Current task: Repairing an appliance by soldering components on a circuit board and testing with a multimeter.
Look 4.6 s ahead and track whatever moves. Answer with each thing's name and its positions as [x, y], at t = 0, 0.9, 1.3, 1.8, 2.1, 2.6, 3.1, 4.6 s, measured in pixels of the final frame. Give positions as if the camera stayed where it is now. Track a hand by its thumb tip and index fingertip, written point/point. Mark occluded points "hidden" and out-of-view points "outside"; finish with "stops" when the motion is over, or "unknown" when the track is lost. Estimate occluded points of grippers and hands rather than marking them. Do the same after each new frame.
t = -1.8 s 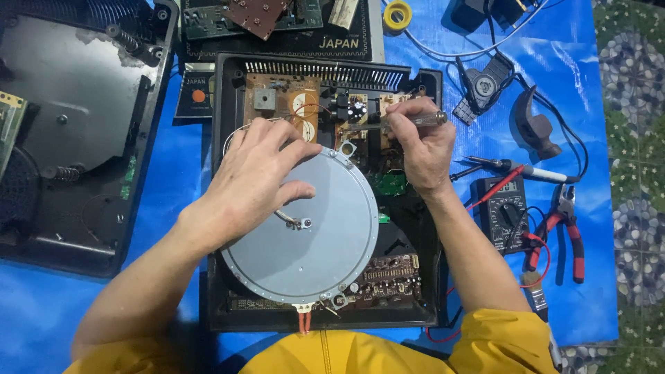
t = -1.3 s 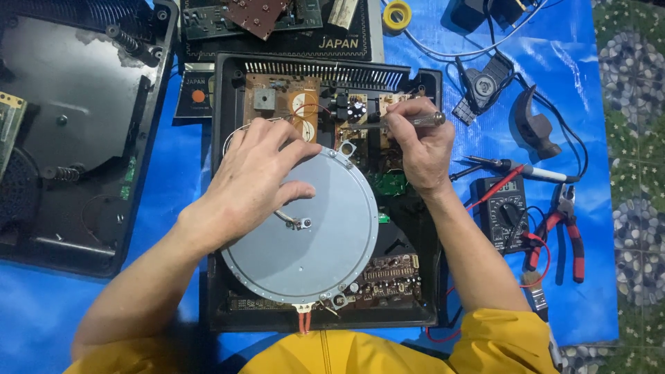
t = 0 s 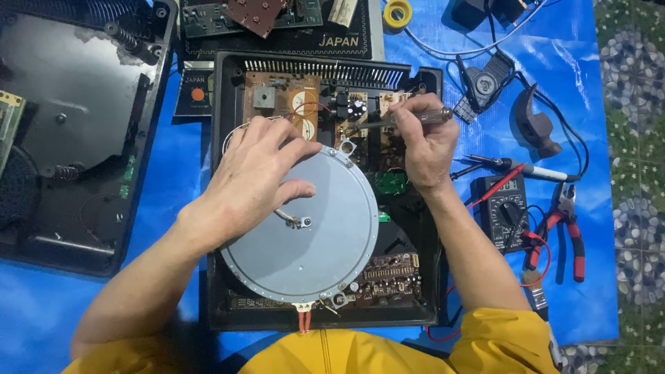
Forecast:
right hand: [399, 113]/[396, 113] [399, 112]/[397, 114] [398, 115]/[395, 115] [387, 120]/[388, 119] [388, 120]/[389, 118] [387, 120]/[389, 121] [389, 119]/[389, 121] [399, 113]/[396, 117]

